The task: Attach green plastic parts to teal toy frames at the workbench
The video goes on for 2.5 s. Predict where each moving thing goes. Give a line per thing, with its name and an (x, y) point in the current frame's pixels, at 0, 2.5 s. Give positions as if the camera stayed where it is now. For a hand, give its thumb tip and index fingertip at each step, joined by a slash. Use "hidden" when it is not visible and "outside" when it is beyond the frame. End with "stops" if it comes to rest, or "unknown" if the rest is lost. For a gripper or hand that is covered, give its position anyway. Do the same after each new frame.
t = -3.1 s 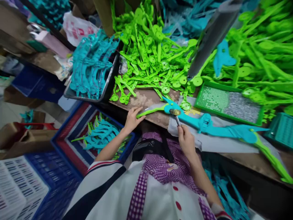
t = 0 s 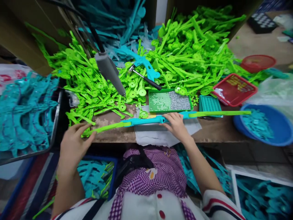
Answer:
teal toy bow frame with green arms: (161, 119) (155, 113)
left hand: (97, 131)/(94, 126) (106, 124)/(105, 120)
right hand: (162, 122)/(161, 115) (220, 109)/(231, 101)

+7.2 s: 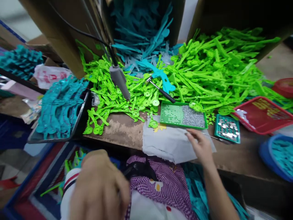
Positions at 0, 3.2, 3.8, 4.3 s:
bunch of teal toy frames: (201, 193) (201, 193) (205, 207) (201, 206)

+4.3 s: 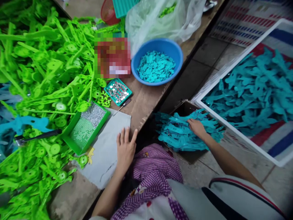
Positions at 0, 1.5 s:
bunch of teal toy frames: (189, 130) (205, 149)
right hand: (188, 124)/(185, 121) (186, 134)/(187, 128)

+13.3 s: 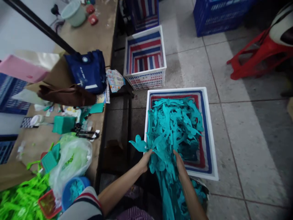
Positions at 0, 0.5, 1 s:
bunch of teal toy frames: (164, 158) (163, 168) (150, 191)
left hand: (156, 148)/(157, 150) (153, 163)/(154, 162) (134, 188)/(138, 187)

